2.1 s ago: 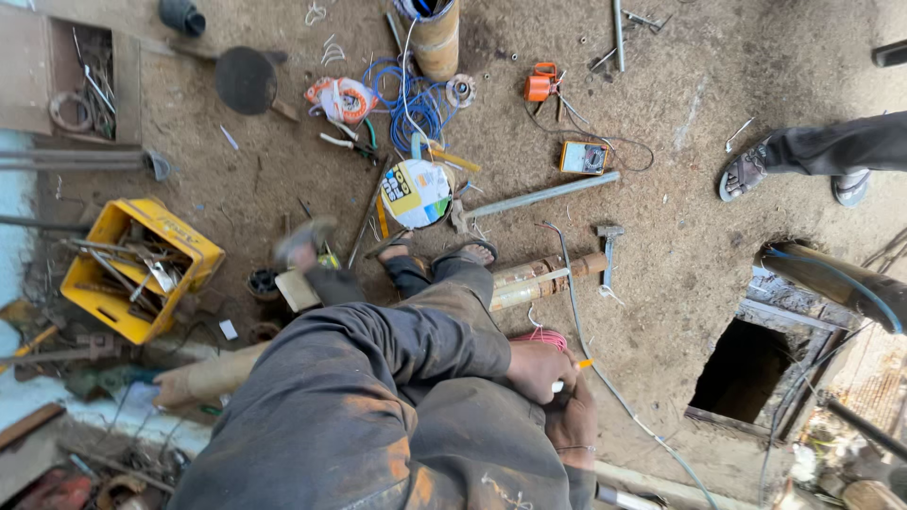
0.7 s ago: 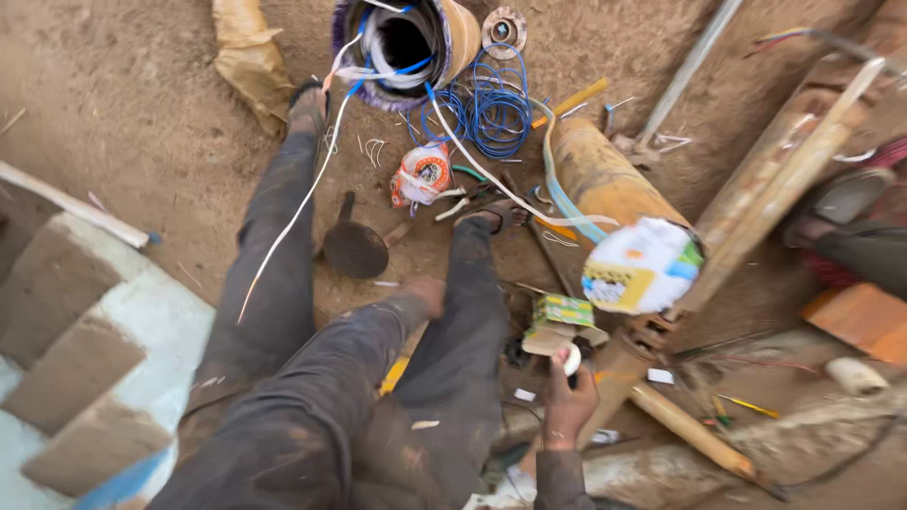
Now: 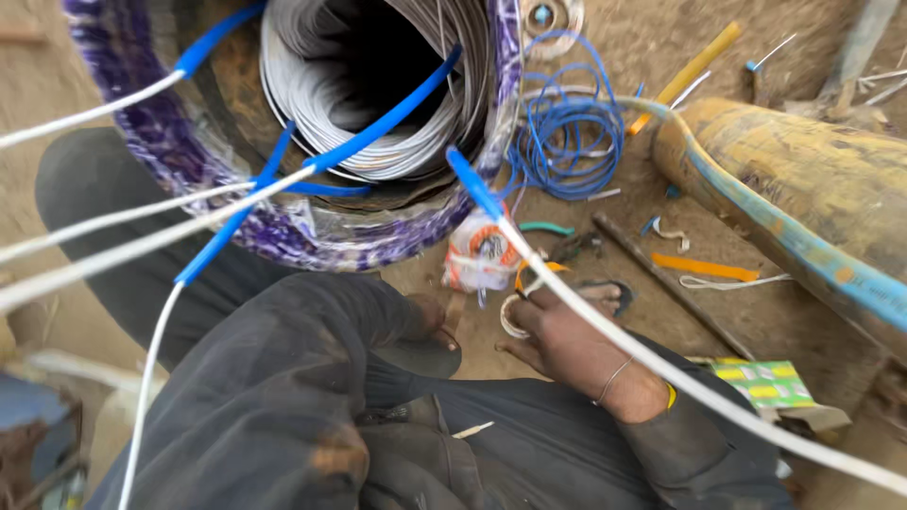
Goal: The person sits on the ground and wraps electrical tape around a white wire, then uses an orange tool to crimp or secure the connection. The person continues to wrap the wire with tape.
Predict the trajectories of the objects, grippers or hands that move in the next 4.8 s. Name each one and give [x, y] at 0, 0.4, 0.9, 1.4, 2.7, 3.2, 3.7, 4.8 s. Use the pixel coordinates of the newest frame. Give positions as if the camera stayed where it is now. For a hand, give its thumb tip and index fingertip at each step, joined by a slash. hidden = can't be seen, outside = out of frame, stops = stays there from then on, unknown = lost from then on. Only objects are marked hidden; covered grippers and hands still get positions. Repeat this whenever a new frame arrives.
white tape roll with red core: [514, 316] hidden hidden hidden hidden hidden hidden [563, 262]
small orange tool: [540, 271] [501, 229] [466, 214] [462, 204] stops
left hand: [448, 318]/[439, 306] [464, 309]/[455, 290] [426, 246]/[446, 229] unknown
right hand: [504, 349]/[515, 319] [486, 283]/[492, 270] [466, 266]/[473, 253] [607, 246]/[591, 228] [528, 412]/[572, 381] [486, 205]/[489, 198] [497, 220]/[501, 206] [576, 252]/[564, 219]

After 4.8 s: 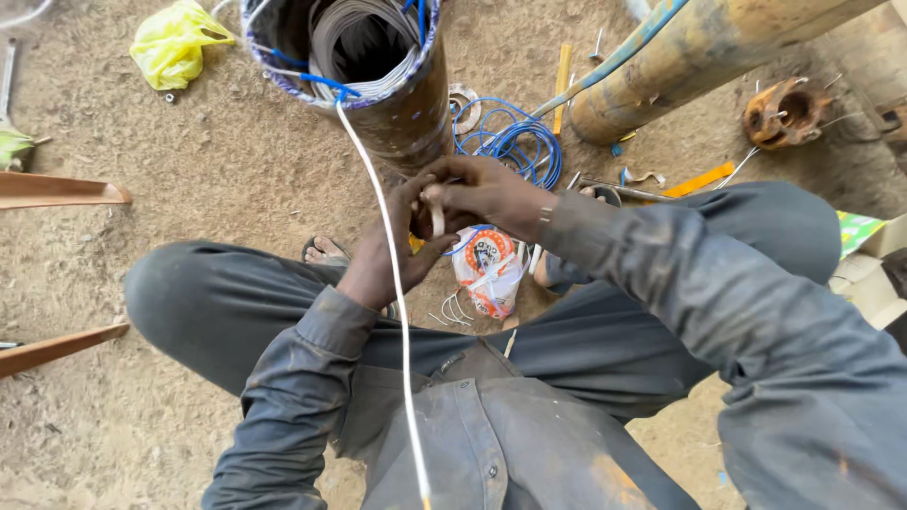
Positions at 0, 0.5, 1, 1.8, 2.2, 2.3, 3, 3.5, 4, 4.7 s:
white tape roll with red core: [434, 214] [420, 231] [445, 212] [481, 208] [460, 199] [461, 213] hidden hidden outside outside
left hand: [452, 245]/[425, 180] [452, 255]/[407, 215] [420, 244]/[401, 227] [405, 246]/[402, 223] [442, 253]/[435, 234] [443, 263]/[432, 242] outside outside outside outside
right hand: [431, 199]/[420, 189] [440, 230]/[416, 191] [450, 200]/[430, 178] [450, 189]/[439, 206] [456, 184]/[428, 198] [452, 204]/[425, 206] outside outside outside outside

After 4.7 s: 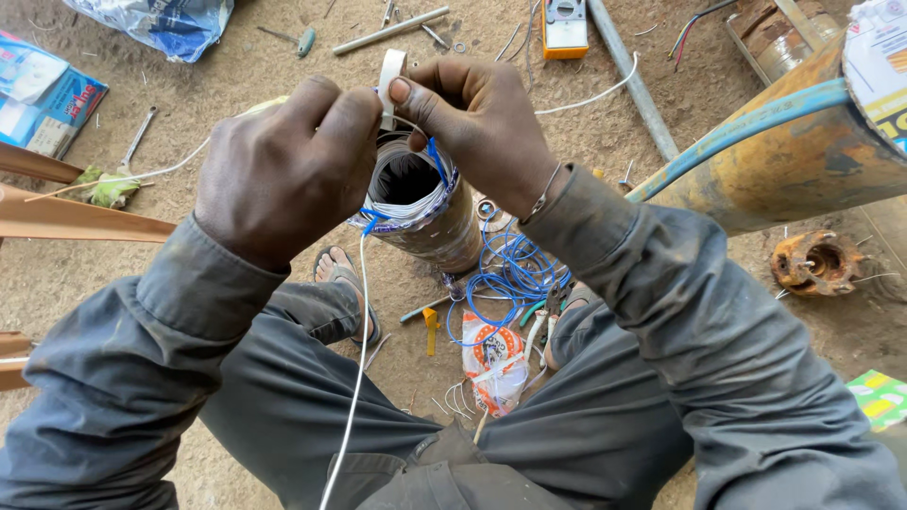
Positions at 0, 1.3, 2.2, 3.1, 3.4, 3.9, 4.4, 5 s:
white tape roll with red core: [390, 85] [327, 52] [336, 37] [359, 70] [300, 84] [351, 116] [340, 134] [314, 62]
white wires with twisted copper joint: [398, 122] [378, 98] hidden [336, 105] [339, 107] [345, 110] [351, 113] [340, 114]
left hand: [374, 124]/[367, 111] [365, 114]/[348, 54] [384, 103]/[353, 50] [372, 120]/[335, 51] [358, 136]/[318, 53] [367, 114]/[342, 52] [328, 121]/[324, 93] [327, 114]/[331, 117]
right hand: [402, 94]/[396, 97] [392, 111]/[385, 95] [392, 102]/[380, 87] [378, 114]/[369, 87] [375, 100]/[362, 82] [385, 88]/[368, 76] [374, 125]/[364, 96] [352, 109]/[324, 77]

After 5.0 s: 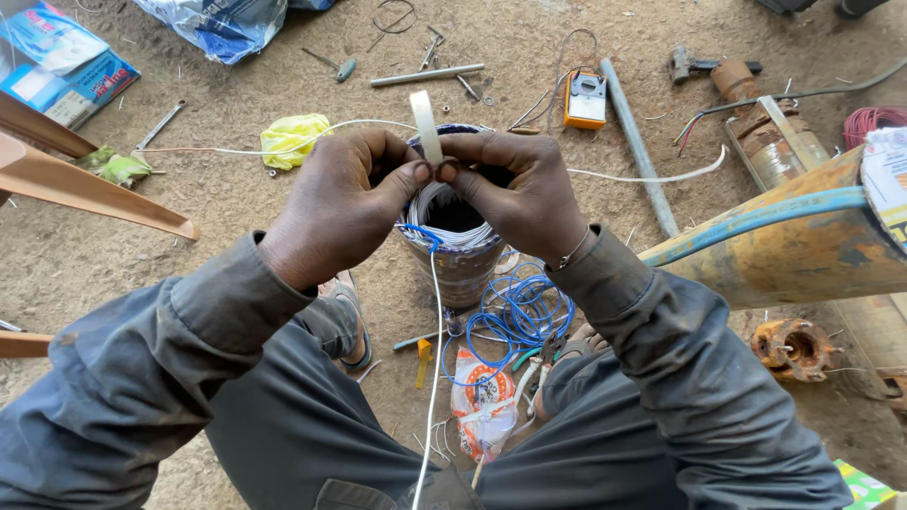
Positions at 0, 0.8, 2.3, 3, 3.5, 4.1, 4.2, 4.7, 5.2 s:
white tape roll with red core: [427, 130] [428, 100] [427, 132] [431, 192] [429, 115] [421, 143] [419, 120] [389, 116] [421, 133]
white wires with twisted copper joint: [434, 173] [453, 154] [424, 156] [441, 153] [412, 153] [414, 130] [411, 139] [413, 145] [415, 151]
left hand: [425, 171]/[422, 173] [454, 127]/[447, 119] [422, 170]/[403, 100] [442, 223]/[430, 167] [438, 163]/[418, 109] [424, 160]/[390, 108] [419, 146]/[383, 60] [445, 151]/[411, 67] [425, 163]/[405, 104]
right hand: [446, 172]/[431, 143] [446, 165]/[451, 130] [451, 164]/[450, 144] [447, 146]/[440, 137] [449, 154]/[450, 147] [451, 138]/[448, 128] [449, 140]/[446, 127] [445, 145]/[434, 114] [463, 157]/[456, 143]

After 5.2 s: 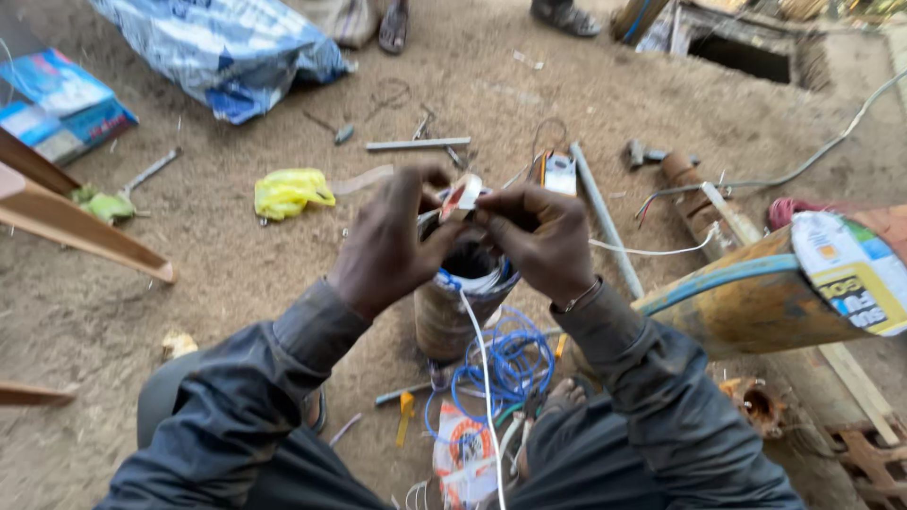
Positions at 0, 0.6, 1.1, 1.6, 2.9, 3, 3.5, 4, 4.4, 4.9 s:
white tape roll with red core: [459, 198] [440, 224] [462, 177] [455, 250] [455, 186] [457, 193] [438, 180] [446, 196] [456, 185] [459, 250]
left hand: [459, 222]/[449, 176] [473, 254]/[459, 191] [454, 213]/[440, 136] [467, 269]/[462, 209] [458, 220]/[439, 143] [460, 223]/[446, 158] [462, 219]/[453, 166] [462, 230]/[436, 176] [477, 237]/[466, 194] [480, 274]/[469, 207]
right hand: [486, 219]/[481, 207] [481, 221]/[475, 207] [478, 214]/[474, 203] [479, 219]/[472, 207] [471, 220]/[468, 205] [475, 219]/[471, 206] [471, 217]/[467, 194] [470, 218]/[465, 204] [480, 227]/[477, 211] [499, 203]/[495, 193]

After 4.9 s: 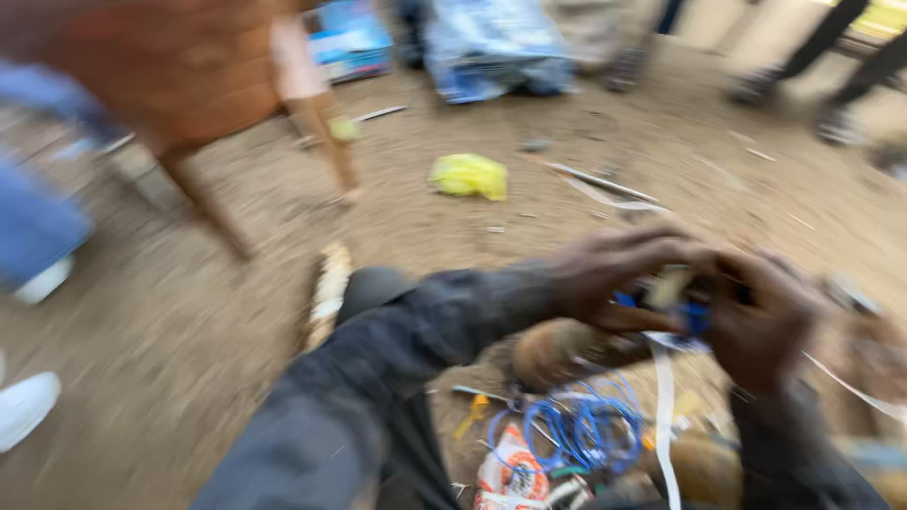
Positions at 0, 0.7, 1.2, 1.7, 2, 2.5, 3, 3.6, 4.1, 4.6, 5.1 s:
white tape roll with red core: [666, 286] [667, 221] [674, 223] [668, 256] [687, 242] [682, 219] [691, 227] [688, 219] [692, 270] [728, 247] [706, 247]
white wires with twisted copper joint: hidden [645, 248] [653, 251] [661, 254] [666, 256] [667, 247] [658, 241] [671, 249] [661, 256] [675, 272] [675, 277]
left hand: [671, 317]/[706, 253] [695, 274]/[697, 207] [667, 286]/[675, 235] [682, 298]/[697, 226] [669, 283]/[698, 241] [702, 276]/[714, 216] [678, 243]/[690, 174] [684, 252]/[683, 201] [682, 251]/[668, 270] [695, 279]/[678, 275] [713, 297]/[703, 277]
right hand: [711, 262]/[712, 251] [689, 267]/[693, 245] [686, 293]/[693, 276] [702, 297]/[705, 292] [710, 268]/[716, 259] [710, 264]/[712, 247] [699, 261]/[703, 248] [710, 263]/[706, 250] [689, 293]/[689, 273] [695, 278]/[704, 267] [701, 288]/[714, 266]

